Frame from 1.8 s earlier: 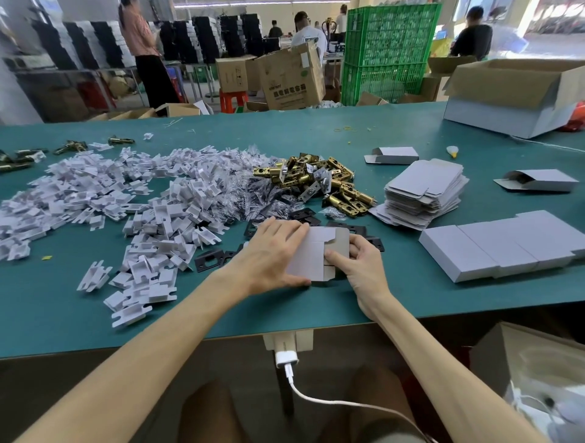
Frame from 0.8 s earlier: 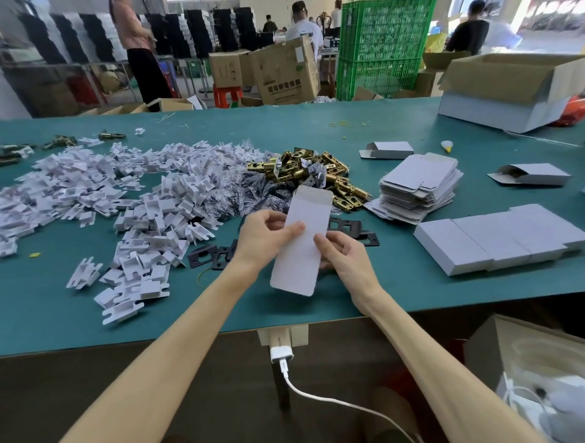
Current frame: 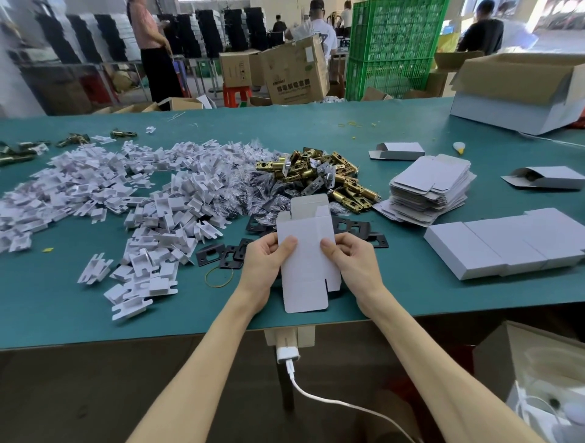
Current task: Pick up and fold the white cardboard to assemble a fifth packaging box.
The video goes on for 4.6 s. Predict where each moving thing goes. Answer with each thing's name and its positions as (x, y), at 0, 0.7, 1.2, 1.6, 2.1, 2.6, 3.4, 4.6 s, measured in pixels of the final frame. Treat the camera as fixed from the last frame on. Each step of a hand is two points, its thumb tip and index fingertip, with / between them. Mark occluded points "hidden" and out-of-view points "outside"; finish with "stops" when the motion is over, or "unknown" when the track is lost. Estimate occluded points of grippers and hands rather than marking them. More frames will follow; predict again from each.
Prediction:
small white cardboard box: (306, 256) (310, 255) (308, 259) (306, 265) (307, 277) (317, 283) (316, 283) (326, 236)
left hand: (294, 239)/(297, 236) (303, 243)/(299, 236) (297, 231)/(292, 210) (297, 234)/(298, 220) (296, 235)/(305, 236) (298, 239)/(310, 238) (298, 239)/(306, 227) (280, 226)/(281, 239)
right hand: (323, 239)/(322, 245) (330, 231)/(337, 220) (325, 233)/(331, 214) (326, 234)/(330, 219) (325, 239)/(321, 236) (328, 238)/(320, 236) (325, 237)/(320, 237) (346, 224)/(350, 228)

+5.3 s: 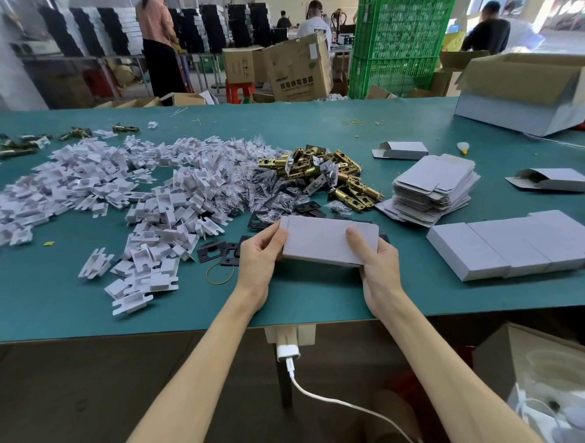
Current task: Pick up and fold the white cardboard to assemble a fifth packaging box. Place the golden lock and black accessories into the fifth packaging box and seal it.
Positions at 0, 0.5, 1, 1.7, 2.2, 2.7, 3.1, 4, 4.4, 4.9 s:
small white cardboard box: (326, 240) (325, 240) (324, 240) (325, 241) (316, 236) (317, 218) (308, 217) (296, 232) stops
left hand: (284, 230)/(288, 220) (281, 230)/(285, 222) (281, 234)/(284, 220) (286, 239)/(285, 218) (273, 234)/(275, 215) (295, 234)/(306, 241) (297, 233)/(301, 230) (297, 251)/(295, 229) stops
right hand: (348, 231)/(345, 233) (350, 230)/(343, 233) (346, 231)/(341, 233) (343, 233)/(339, 235) (357, 221)/(336, 238) (314, 246)/(331, 215) (327, 238)/(340, 217) (333, 209)/(342, 201) (350, 208)/(362, 202) (352, 189)/(359, 199)

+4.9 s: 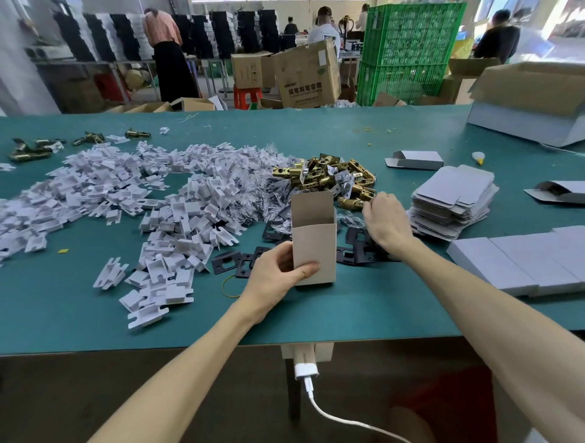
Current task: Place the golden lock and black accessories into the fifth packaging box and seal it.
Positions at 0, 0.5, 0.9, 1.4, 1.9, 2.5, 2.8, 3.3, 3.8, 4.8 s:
golden lock latch: (355, 205) (359, 195) (324, 189) hidden hidden hidden hidden hidden hidden hidden
small clear bag of screws: (350, 221) (350, 221) (350, 221) (350, 221) (350, 221) (354, 250) (357, 219) (308, 219) (322, 211) (345, 243)
right hand: (369, 200)/(375, 211) (378, 175)/(377, 187) (333, 157)/(335, 165) (298, 212)/(306, 208) (329, 183)/(329, 192) (351, 243)/(356, 244) (361, 196)/(359, 213) (310, 205)/(309, 199) (331, 195)/(326, 191) (190, 263)/(196, 247)

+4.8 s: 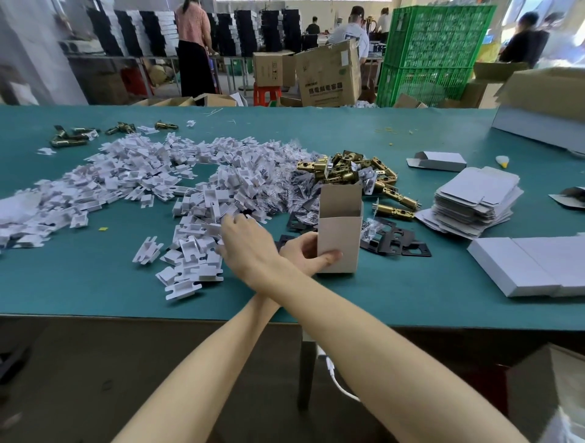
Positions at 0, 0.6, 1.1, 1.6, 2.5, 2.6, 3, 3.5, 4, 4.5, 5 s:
white plastic clip: hidden (218, 231) (298, 177) (345, 199) hidden hidden hidden hidden hidden hidden hidden
black strike plate: (391, 242) (391, 242) hidden hidden (392, 239) (394, 238) (398, 241) (344, 200) (334, 216) hidden hidden
right hand: (222, 243)/(228, 229) (227, 239)/(231, 240) (298, 176)/(300, 146) (342, 202)/(342, 193) (384, 248)/(393, 234) (387, 246)/(392, 221) (393, 246)/(397, 235) (343, 200)/(336, 188) (341, 210)/(330, 209) (360, 189)/(342, 193) (369, 230)/(375, 215)

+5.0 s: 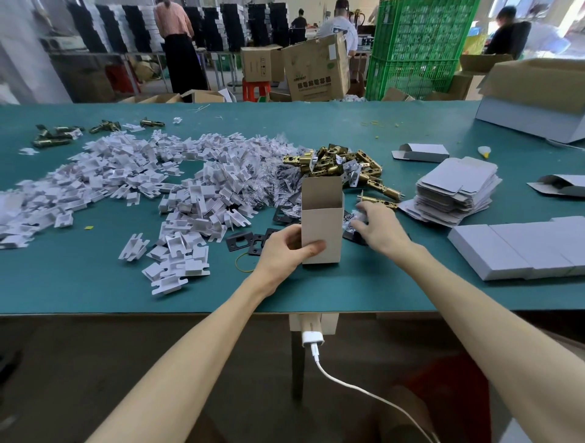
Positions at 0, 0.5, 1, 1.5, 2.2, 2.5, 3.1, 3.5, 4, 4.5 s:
small white cardboard box: (322, 227) (321, 228) (321, 228) (321, 228) (320, 229) (320, 229) (318, 229) (318, 228) (315, 233) (310, 260)
small clear bag of screws: (352, 221) (349, 223) (350, 222) (317, 182) (316, 205) hidden hidden hidden hidden hidden
left hand: (322, 244)/(317, 228) (322, 245)/(318, 228) (322, 244)/(319, 227) (322, 244)/(318, 227) (323, 244)/(317, 227) (323, 244)/(317, 229) (323, 245)/(318, 232) (324, 244)/(318, 229) (307, 222)/(309, 213) (300, 225)/(306, 233)
right hand: (353, 222)/(358, 207) (350, 226)/(350, 218) (350, 222)/(351, 229) (329, 172)/(323, 171) (348, 202)/(332, 200) (339, 210)/(321, 202) (316, 223)/(325, 210) (327, 216)/(330, 209) (329, 226)/(336, 195) (328, 233)/(321, 233)

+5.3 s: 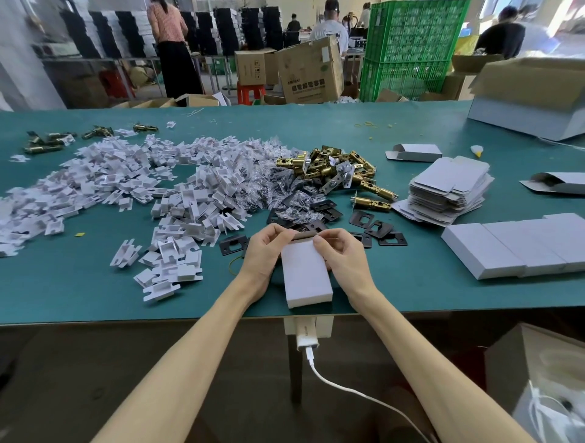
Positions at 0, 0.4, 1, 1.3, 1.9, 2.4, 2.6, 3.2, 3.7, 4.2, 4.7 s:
small white cardboard box: (306, 270) (310, 269) (310, 260) (315, 262) (315, 264) (317, 265) (316, 264) (318, 264) (314, 264) (307, 254) (458, 218)
left hand: (297, 229)/(295, 240) (297, 233)/(307, 235) (290, 233)/(297, 227) (293, 232)/(301, 226) (295, 233)/(306, 229) (296, 232)/(306, 227) (296, 229)/(305, 225) (311, 240)/(316, 224) (300, 235)/(310, 227) (296, 227)/(311, 232) (298, 228)/(314, 238)
right hand: (316, 235)/(318, 235) (321, 235)/(321, 233) (313, 243)/(314, 228) (316, 244)/(313, 230) (317, 246)/(313, 232) (317, 245)/(312, 233) (318, 245)/(313, 232) (321, 243)/(317, 231) (317, 241)/(314, 230) (301, 269)/(317, 229) (454, 234)/(475, 216)

